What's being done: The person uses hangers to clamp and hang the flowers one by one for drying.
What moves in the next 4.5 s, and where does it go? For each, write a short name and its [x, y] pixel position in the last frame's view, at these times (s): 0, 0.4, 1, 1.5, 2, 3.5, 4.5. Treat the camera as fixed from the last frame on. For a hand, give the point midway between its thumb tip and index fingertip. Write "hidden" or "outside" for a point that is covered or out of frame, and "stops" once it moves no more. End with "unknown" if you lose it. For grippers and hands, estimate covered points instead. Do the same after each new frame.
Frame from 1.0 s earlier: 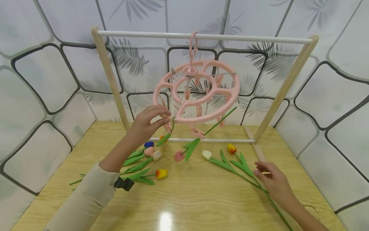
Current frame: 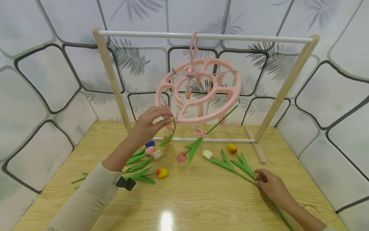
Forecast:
orange-yellow tulip: [255, 178] [257, 178] [253, 168] [247, 166] [226, 177] [208, 159] [205, 155]
left hand: [172, 120] [171, 120] [160, 128] [191, 158] [218, 172] [209, 156] [206, 150]
right hand: [255, 178] [256, 178] [255, 171] [249, 168] [229, 178] [229, 165] [206, 153]

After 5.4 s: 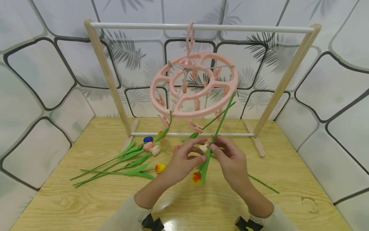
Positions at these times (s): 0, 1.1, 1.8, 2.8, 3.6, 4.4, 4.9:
orange-yellow tulip: [212, 146] [220, 141] stops
left hand: [207, 148] [199, 126] [200, 115] [174, 110] [164, 105] [186, 142] [197, 124]
right hand: [210, 143] [219, 137] stops

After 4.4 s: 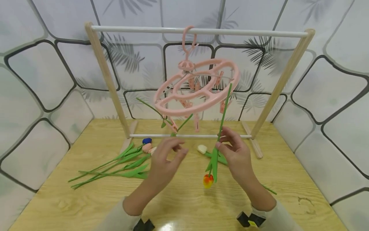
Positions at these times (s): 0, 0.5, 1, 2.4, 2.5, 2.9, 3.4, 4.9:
orange-yellow tulip: [219, 141] [220, 141] [219, 142] [209, 134] [210, 134] [211, 134] [212, 133] [207, 129]
left hand: [185, 144] [195, 126] [195, 119] [198, 125] [198, 125] [197, 126] [198, 129] [195, 126]
right hand: [218, 136] [219, 136] [218, 137] [209, 129] [210, 129] [211, 129] [212, 128] [214, 129]

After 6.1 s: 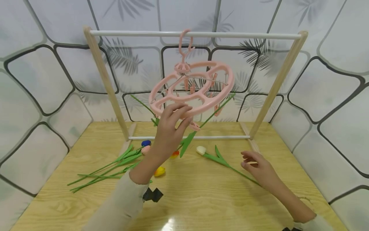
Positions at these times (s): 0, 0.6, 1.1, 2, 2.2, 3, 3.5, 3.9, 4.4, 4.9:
white tulip: [234, 169] [234, 169] [236, 169] [241, 164] [241, 161] [238, 158] [226, 165] [219, 166] [212, 158] [204, 169]
left hand: [192, 113] [194, 113] [193, 114] [181, 113] [178, 112] [169, 111] [161, 108] [157, 106] [165, 125] [202, 172]
right hand: [240, 158] [243, 171] [242, 175] [246, 172] [244, 170] [237, 166] [229, 172] [223, 174] [219, 173] [211, 172]

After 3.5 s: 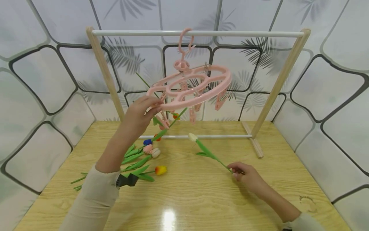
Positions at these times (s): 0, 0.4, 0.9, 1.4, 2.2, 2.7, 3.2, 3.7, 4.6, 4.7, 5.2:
white tulip: [222, 164] [214, 166] [209, 167] [198, 169] [199, 157] [196, 150] [194, 149] [200, 146] [216, 135] [216, 135] [213, 131]
left hand: [162, 107] [158, 105] [165, 124] [203, 170] [199, 159] [196, 148] [195, 147] [195, 139] [201, 116] stops
right hand: [230, 171] [224, 172] [220, 171] [212, 171] [222, 153] [199, 152] [194, 152] [200, 147] [216, 135] [215, 135] [213, 129]

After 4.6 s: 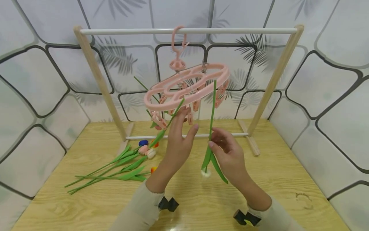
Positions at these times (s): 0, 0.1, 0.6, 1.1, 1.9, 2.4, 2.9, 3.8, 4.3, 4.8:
white tulip: [210, 136] [210, 136] [207, 132] [206, 127] [209, 126] [209, 127] [209, 126] [197, 125] stops
left hand: [195, 116] [194, 116] [195, 117] [198, 118] [199, 119] [200, 123] [200, 121] [193, 114] [188, 125] [178, 155]
right hand: [210, 136] [209, 136] [207, 129] [207, 123] [211, 122] [212, 122] [212, 122] [226, 118] [230, 103] [227, 81]

